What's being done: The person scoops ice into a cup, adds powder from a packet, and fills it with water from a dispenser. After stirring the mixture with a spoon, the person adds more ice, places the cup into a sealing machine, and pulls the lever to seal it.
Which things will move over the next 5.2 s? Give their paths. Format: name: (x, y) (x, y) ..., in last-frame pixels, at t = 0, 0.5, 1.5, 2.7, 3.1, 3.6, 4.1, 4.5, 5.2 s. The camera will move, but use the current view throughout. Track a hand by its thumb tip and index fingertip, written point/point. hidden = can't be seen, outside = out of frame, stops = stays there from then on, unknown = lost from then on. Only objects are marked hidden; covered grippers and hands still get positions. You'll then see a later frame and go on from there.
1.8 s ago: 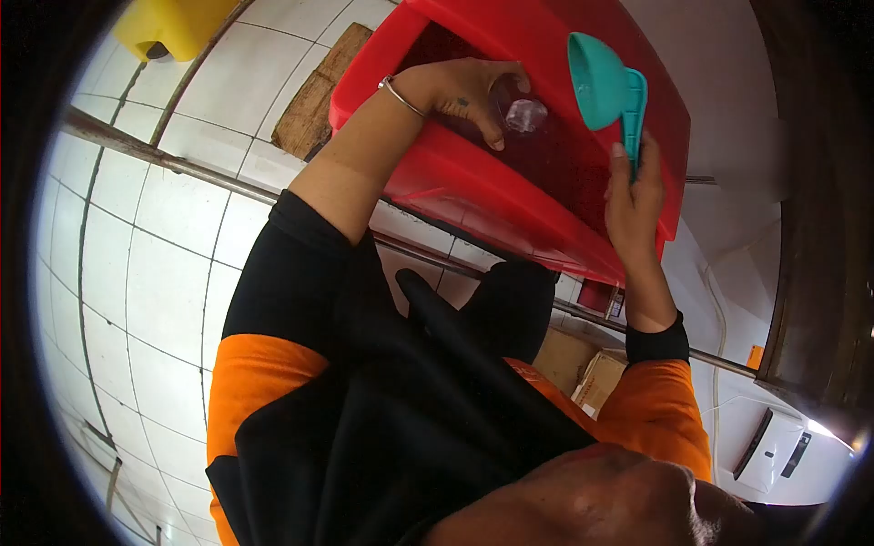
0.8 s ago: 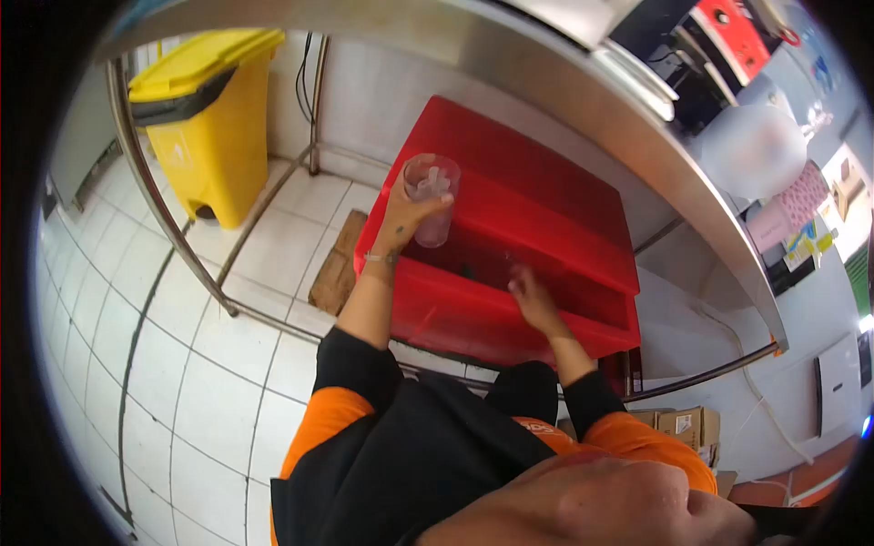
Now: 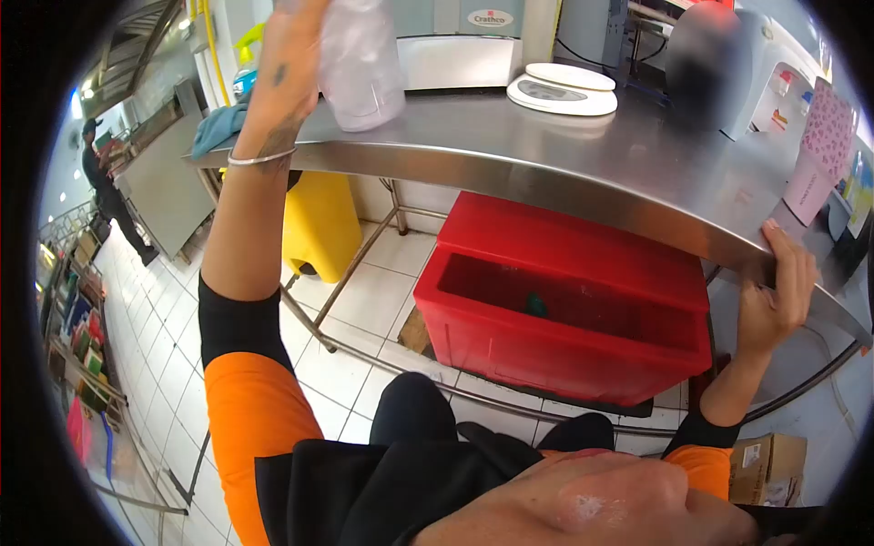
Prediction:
clear plastic cup of ice: (361, 66) (360, 104) (391, 41) stops
dark bottle with yellow neck: (849, 212) (849, 212) (870, 207) hidden hidden hidden hidden hidden hidden
plastic sleeve of stacked cups: hidden hidden (813, 110) (813, 110) (811, 100) hidden hidden (765, 132) hidden
left hand: outside (347, 108)/(337, 96) (519, 248)/(514, 246) (829, 202)/(811, 175) (817, 197)/(795, 170) (785, 113)/(773, 104) unknown
right hand: (757, 254)/(768, 221) (753, 267)/(758, 254) (846, 233)/(868, 255) unknown

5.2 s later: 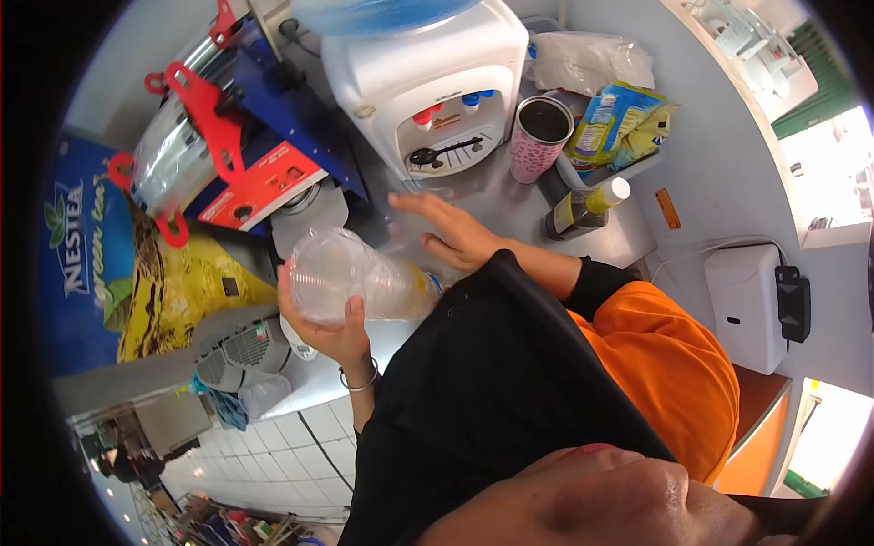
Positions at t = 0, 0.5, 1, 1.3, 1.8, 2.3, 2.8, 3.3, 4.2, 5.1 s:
plastic sleeve of stacked cups: (358, 280) (379, 264) (363, 288) (388, 273) (603, 160) outside (577, 69) stops
clear plastic cup: hidden hidden (316, 281) (276, 303) (210, 406) (273, 296) (370, 251) (417, 248) hidden (420, 250)
blue and green powder packet: (612, 123) (612, 123) (612, 123) (612, 123) (612, 123) (612, 123) (612, 123) (621, 98) (395, 179) (462, 223)
left hand: (361, 298)/(258, 279) (421, 300)/(324, 244) (378, 308)/(297, 247) (328, 327)/(282, 271) (248, 461)/(175, 330) (294, 315)/(278, 255) (398, 267)/(361, 247) (437, 266)/(402, 241) (415, 237)/(411, 217) (393, 239)/(384, 227)
right hand: (418, 250)/(394, 198) (427, 298)/(406, 282) (394, 298)/(334, 302) (439, 308)/(391, 245) (501, 289)/(475, 235) (544, 18)/outside (617, 58)/(608, 31) (652, 66)/(650, 61) (502, 215)/(528, 105) (493, 234)/(495, 212)

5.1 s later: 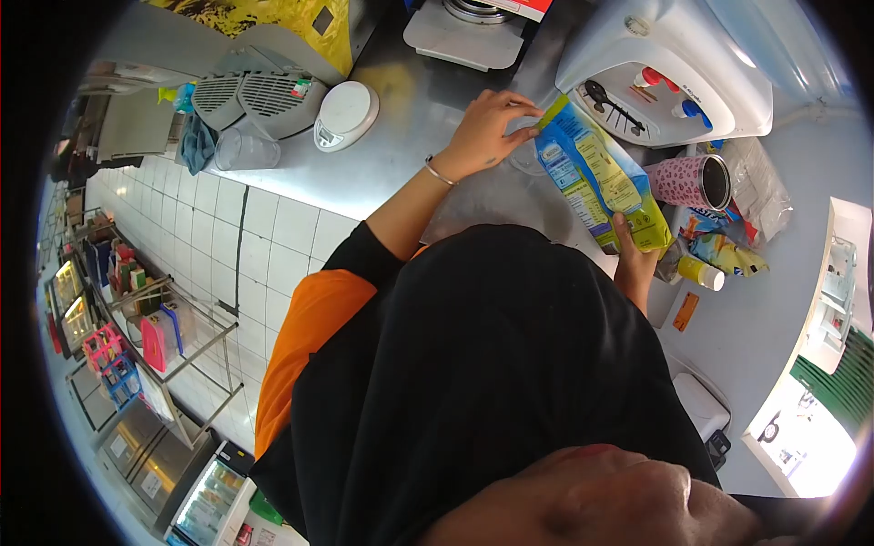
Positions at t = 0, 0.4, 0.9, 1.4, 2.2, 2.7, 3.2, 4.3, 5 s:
blue and green powder packet: (598, 175) (598, 167) (602, 169) (601, 169) (605, 173) (584, 205) (619, 195) (594, 173) (591, 168)
left hand: (534, 125)/(537, 109) (529, 131)/(529, 119) (531, 133)/(534, 120) (532, 131)/(532, 118) (541, 129)/(539, 116) (564, 152)/(583, 120) (538, 174)/(541, 123) (538, 130)/(538, 101) (531, 127)/(532, 120)
right hand: (618, 210)/(629, 196) (620, 199)/(634, 186) (627, 198)/(640, 185) (626, 201)/(638, 187) (626, 213)/(636, 199) (604, 227)/(596, 200) (621, 221)/(610, 190) (631, 213)/(630, 201) (633, 191)/(635, 189)

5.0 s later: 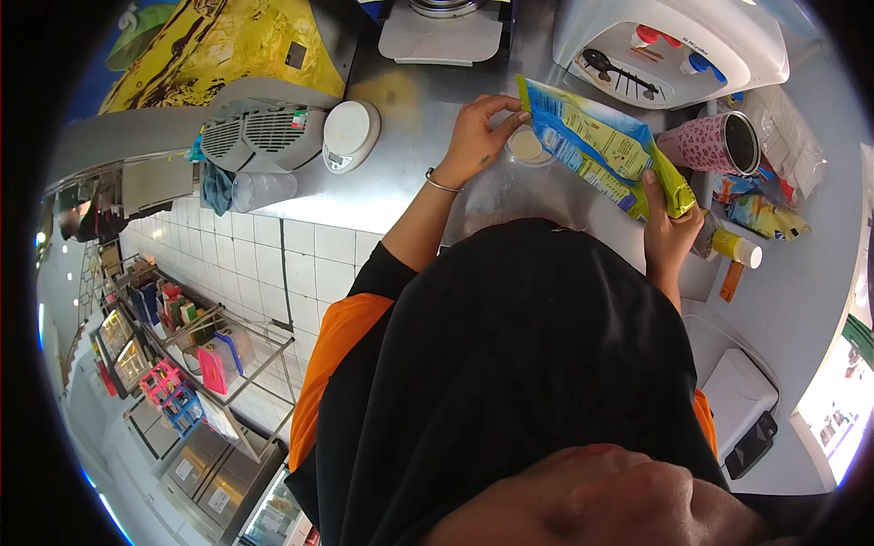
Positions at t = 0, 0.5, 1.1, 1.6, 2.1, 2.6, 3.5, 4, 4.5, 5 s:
clear plastic cup: (530, 142) (530, 142) (530, 142) (530, 142) (530, 142) (530, 142) (613, 101) (639, 58) stops
blue and green powder packet: (601, 147) (594, 142) (587, 134) (603, 144) (629, 209) (763, 223) (781, 133) hidden hidden hidden
left hand: (529, 114)/(529, 106) (517, 114)/(518, 106) (517, 116)/(515, 109) (542, 107)/(540, 99) (636, 196)/(642, 196) (494, 156)/(458, 82) (614, 122)/(595, 64) (649, 86)/(614, 27) stops
right hand: (648, 168)/(652, 165) (644, 153)/(653, 161) (643, 144)/(654, 148) (656, 169)/(654, 161) (618, 242)/(661, 203) (812, 259)/(814, 243) (807, 140)/(808, 133) (704, 94)/(678, 47) (681, 84)/(658, 45) (668, 65)/(649, 60)

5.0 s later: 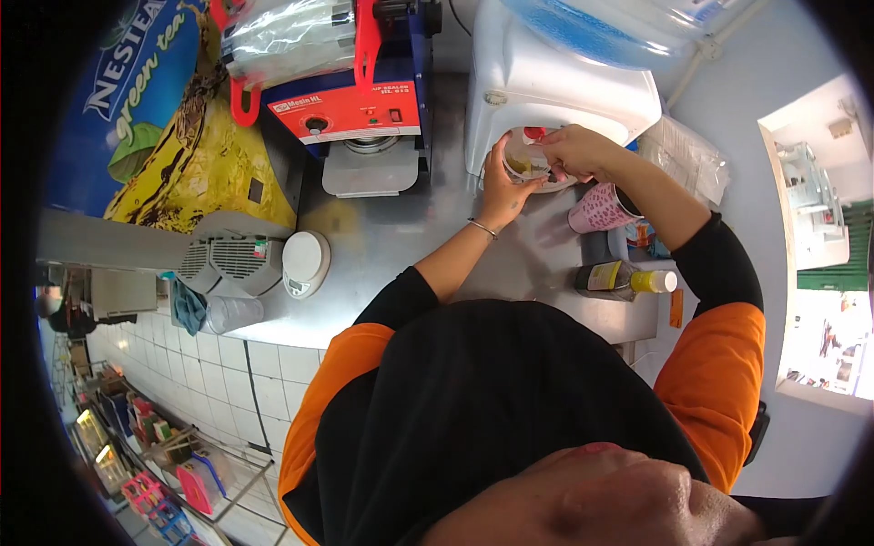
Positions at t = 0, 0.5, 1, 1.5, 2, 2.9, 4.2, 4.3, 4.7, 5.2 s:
clear plastic cup: (526, 157) (526, 155) (522, 153) (523, 153) (532, 166) (460, 253) stops
black spoon: hidden hidden hidden hidden (547, 174) (504, 185) (466, 246) stops
left hand: (546, 177)/(511, 129) (548, 174)/(516, 126) (543, 168)/(520, 124) (536, 166)/(518, 122) (546, 180)/(518, 137) (476, 264)/(443, 226) stops
right hand: (553, 154)/(539, 154) (539, 145)/(540, 149) (546, 134)/(543, 136) (542, 152)/(544, 139) (553, 183)/(563, 164) (517, 200)/(519, 194) (454, 246)/(456, 240) (457, 245)/(459, 239) stops

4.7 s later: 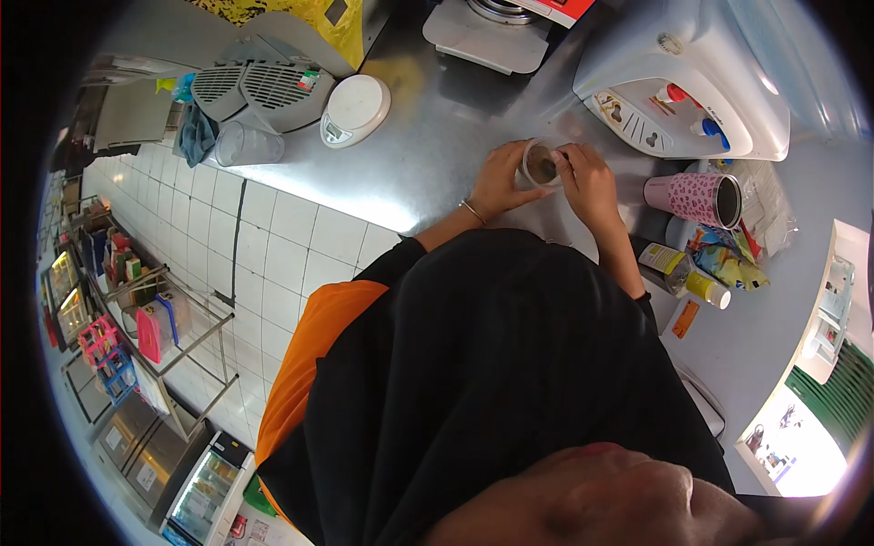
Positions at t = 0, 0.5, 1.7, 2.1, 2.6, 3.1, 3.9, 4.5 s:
black spoon: (554, 164) (558, 158) (556, 157) (557, 152) (555, 149) (552, 150) (560, 165) (627, 136)
left hand: (549, 189)/(538, 136) (547, 188)/(534, 136) (543, 182)/(530, 134) (545, 182)/(530, 132) (545, 186)/(532, 138) (544, 185)/(533, 134) (545, 183)/(529, 130) (548, 180)/(524, 119)
right hand: (554, 153)/(559, 150) (557, 150)/(561, 147) (557, 146)/(561, 147) (561, 141)/(563, 145) (562, 142)/(564, 143) (560, 143)/(562, 143) (566, 166)/(569, 159) (658, 157)/(645, 147)

